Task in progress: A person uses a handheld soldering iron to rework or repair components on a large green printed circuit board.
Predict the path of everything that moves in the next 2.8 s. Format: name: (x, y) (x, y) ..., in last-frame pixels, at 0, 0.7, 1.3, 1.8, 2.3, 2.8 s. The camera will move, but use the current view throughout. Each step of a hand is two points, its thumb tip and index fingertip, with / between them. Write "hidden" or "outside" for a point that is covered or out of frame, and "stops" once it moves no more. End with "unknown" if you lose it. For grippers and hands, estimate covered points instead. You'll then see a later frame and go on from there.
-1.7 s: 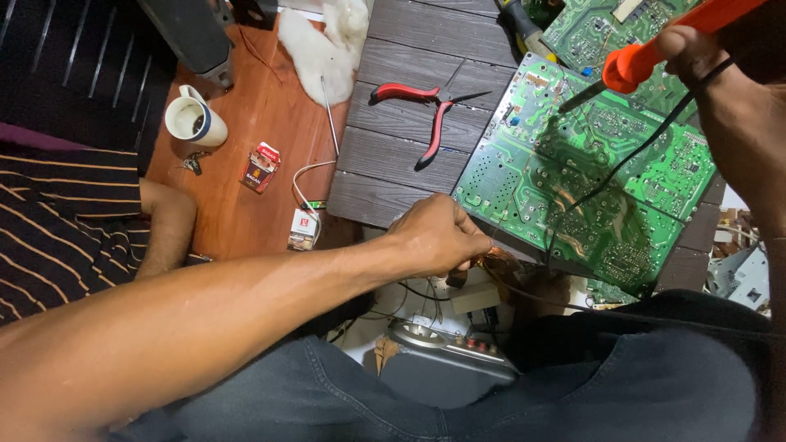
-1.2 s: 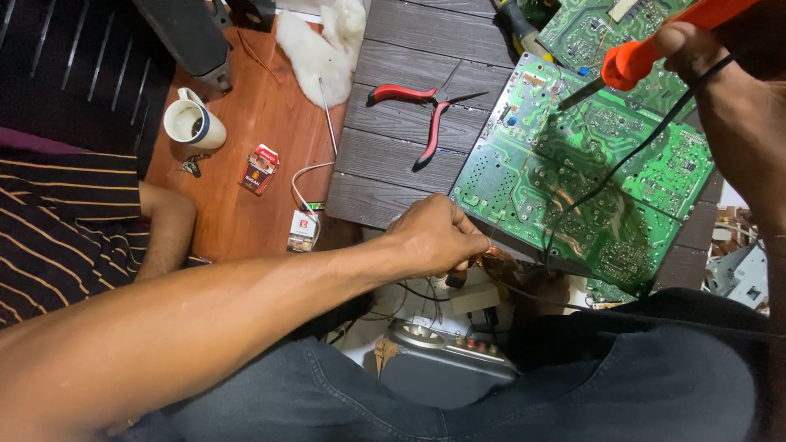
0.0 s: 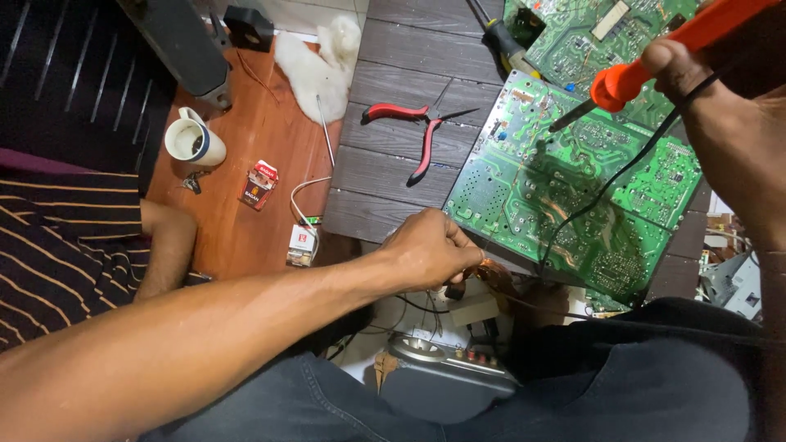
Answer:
orange soldering iron: (651, 68) (683, 43) (658, 53) (624, 75) (622, 76) (658, 67)
right hand: (651, 53)/(683, 52) (666, 37)/(733, 2) (632, 58)/(693, 17) (611, 76)/(646, 45) (605, 74)/(645, 44) (678, 62)/(656, 54)

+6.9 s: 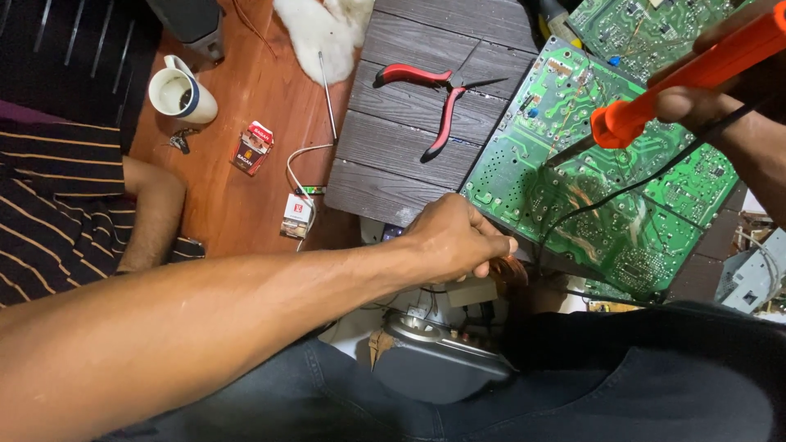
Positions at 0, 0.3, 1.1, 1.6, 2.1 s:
orange soldering iron: hidden (656, 102) (662, 128) (672, 132) (678, 129)

